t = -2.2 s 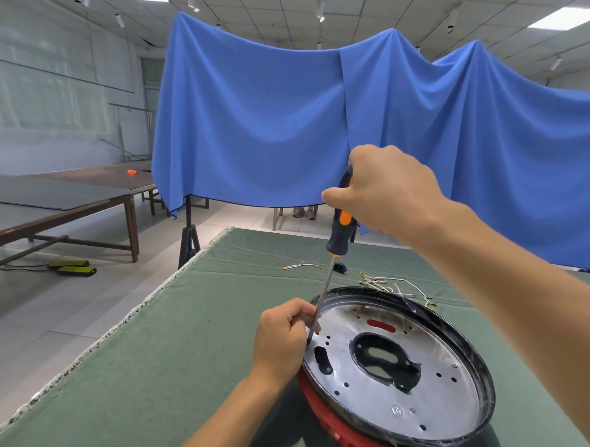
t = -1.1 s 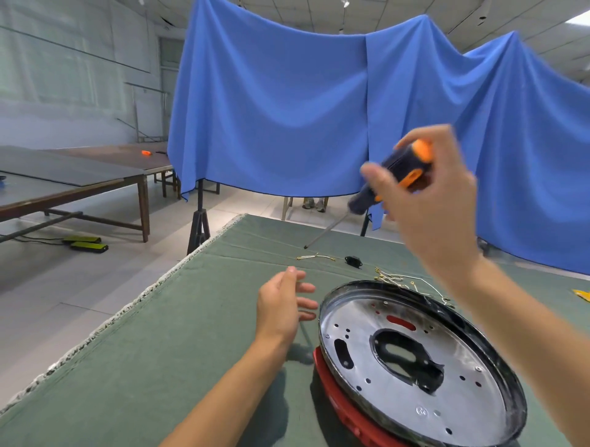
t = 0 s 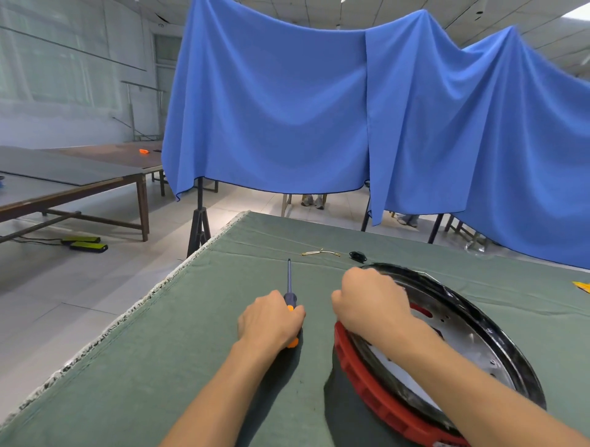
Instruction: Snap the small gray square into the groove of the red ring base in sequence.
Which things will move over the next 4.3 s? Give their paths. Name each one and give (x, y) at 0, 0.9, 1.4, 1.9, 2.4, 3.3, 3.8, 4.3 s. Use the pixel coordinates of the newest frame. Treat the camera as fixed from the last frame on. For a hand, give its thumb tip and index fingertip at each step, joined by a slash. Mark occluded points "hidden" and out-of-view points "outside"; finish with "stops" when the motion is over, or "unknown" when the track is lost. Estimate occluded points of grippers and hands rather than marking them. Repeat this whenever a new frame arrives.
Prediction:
screwdriver with navy and orange handle: (290, 302) (290, 323) (290, 323) (290, 323) (290, 323) (290, 323) (238, 308) (239, 279)
red ring base with metal disc: (435, 355) (349, 249) (346, 268) (348, 255) (349, 268) (359, 276) (345, 290) (337, 292)
left hand: (293, 298)/(280, 311) (264, 249)/(278, 268) (276, 247)/(271, 251) (282, 247)/(268, 244) (280, 247)/(292, 273) (307, 277)/(310, 273) (274, 298)/(275, 288) (235, 306)/(234, 300)
right hand: (343, 288)/(354, 297) (425, 221)/(410, 226) (424, 257)/(393, 265) (414, 270)/(382, 274) (397, 248)/(389, 257) (397, 293)/(391, 300) (381, 303)/(391, 308) (376, 307)/(388, 303)

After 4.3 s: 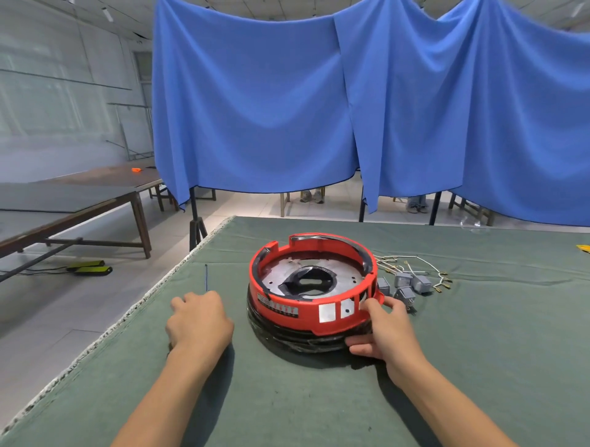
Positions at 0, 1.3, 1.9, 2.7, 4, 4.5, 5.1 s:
screwdriver with navy and orange handle: (206, 291) (208, 316) stops
red ring base with metal disc: (313, 291) (303, 288) (304, 288) (301, 286) (301, 286) (302, 287) (321, 277)
small gray square: (383, 286) (381, 285) (357, 261) (314, 282) (338, 253) (346, 266) (356, 253)
left hand: (210, 319)/(211, 312) (273, 282)/(291, 278) (283, 289)/(288, 285) (286, 286)/(292, 284) (284, 281)/(289, 282) (279, 307)/(284, 279) (313, 267)/(318, 260)
right hand: (357, 302)/(371, 296) (378, 288)/(385, 280) (375, 264)/(363, 257) (317, 270)/(316, 264) (341, 237)/(323, 247) (342, 246)/(323, 260) (358, 214)/(348, 256)

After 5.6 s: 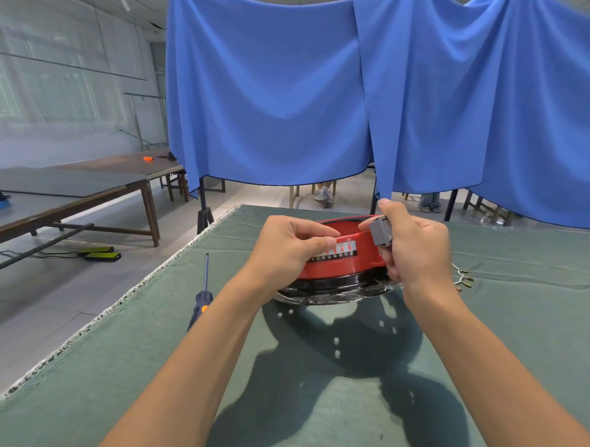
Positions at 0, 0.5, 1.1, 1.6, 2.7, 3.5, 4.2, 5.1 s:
red ring base with metal disc: (336, 261) (314, 267) (306, 274) (305, 273) (304, 278) (310, 279) (322, 280) (323, 278)
small gray square: (381, 231) (363, 242) (349, 295) (336, 295) (336, 296) (331, 299) (328, 299) (333, 295)
small gray square: (425, 290) (425, 290) (425, 290) (425, 290) (425, 290) (425, 290) (425, 290) (415, 283)
left hand: (335, 240)/(340, 235) (300, 250)/(310, 251) (321, 278)/(329, 266) (350, 298)/(346, 270) (293, 297)/(316, 276) (270, 280)/(296, 277) (331, 283)/(321, 280) (333, 289)/(327, 271)
right hand: (386, 196)/(362, 228) (352, 216)/(358, 238) (337, 274)/(341, 291) (335, 258)/(344, 283) (332, 296)/(343, 296) (326, 294)/(337, 280) (325, 283)/(335, 282) (387, 263)/(388, 253)

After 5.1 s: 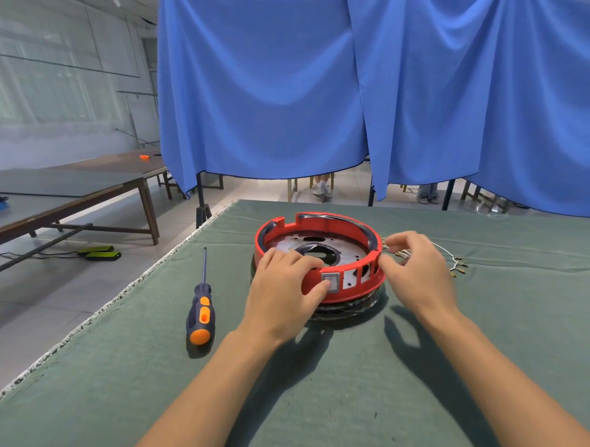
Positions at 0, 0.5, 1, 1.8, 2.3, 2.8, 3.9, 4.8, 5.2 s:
red ring base with metal disc: (319, 266) (319, 267) (319, 266) (316, 267) (298, 264) stops
small gray square: (408, 269) (403, 265) (377, 246) (367, 243) (352, 258) (334, 274) (330, 277) (330, 276) (330, 283)
left hand: (328, 277)/(323, 260) (326, 276)/(328, 260) (327, 274)/(331, 256) (324, 272)/(326, 256) (303, 271)/(306, 257) (329, 275)/(343, 255) (303, 274)/(307, 249) (324, 261)/(309, 259) (326, 262)/(313, 259)
right hand: (381, 251)/(382, 240) (397, 264)/(402, 251) (370, 259)/(373, 237) (360, 245)/(366, 233) (336, 274)/(364, 262) (334, 286)/(338, 266) (323, 284)/(342, 275) (322, 282)/(331, 287) (334, 266)/(325, 250)

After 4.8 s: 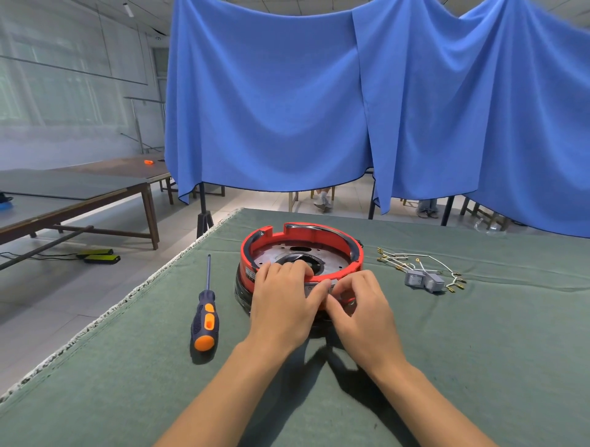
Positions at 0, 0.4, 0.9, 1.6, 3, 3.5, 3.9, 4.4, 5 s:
red ring base with metal disc: (301, 274) (299, 274) (301, 275) (302, 276) (323, 264) stops
small gray square: (333, 288) (332, 294) (333, 294) (331, 291) (350, 276) stops
small gray square: (415, 278) (415, 278) (415, 278) (415, 278) hidden (406, 281) (407, 279) (411, 275) (393, 279)
left hand: (327, 273)/(313, 270) (329, 274)/(316, 270) (331, 274)/(319, 278) (325, 296)/(318, 273) (348, 273)/(340, 273) (347, 272)/(343, 269) (354, 276)/(351, 271) (354, 277)/(348, 274) (337, 290)/(342, 264)
right hand: (325, 293)/(333, 298) (336, 278)/(328, 262) (331, 277)/(330, 273) (337, 299)/(329, 271) (403, 283)/(406, 277) (401, 279)/(399, 272) (410, 276)/(390, 268) (417, 257)/(393, 274) (378, 277)/(378, 271)

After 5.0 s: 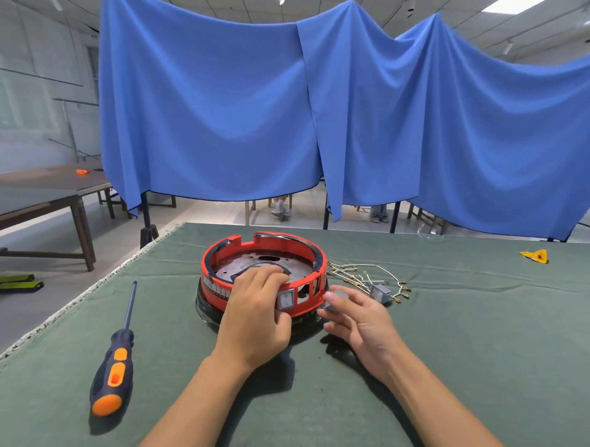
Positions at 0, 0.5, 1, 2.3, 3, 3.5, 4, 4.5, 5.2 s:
red ring base with metal disc: (263, 284) (263, 284) (264, 285) (267, 286) (280, 287) (280, 289) stops
small gray square: (337, 299) (341, 301) (334, 307) (317, 297) (311, 304) (310, 310) (309, 309) stops
left hand: (280, 314)/(285, 285) (281, 314)/(283, 291) (333, 317)/(328, 293) (291, 305)/(290, 289) (300, 302)/(297, 296) (307, 292)/(298, 295) (308, 290)/(297, 295) (305, 294)/(297, 295) (300, 316)/(301, 291)
right hand: (321, 297)/(323, 289) (348, 274)/(328, 284) (335, 287)/(318, 299) (313, 306)/(324, 299) (302, 311)/(326, 315) (316, 297)/(319, 281) (315, 289)/(318, 288) (314, 292)/(317, 288) (315, 307)/(317, 288)

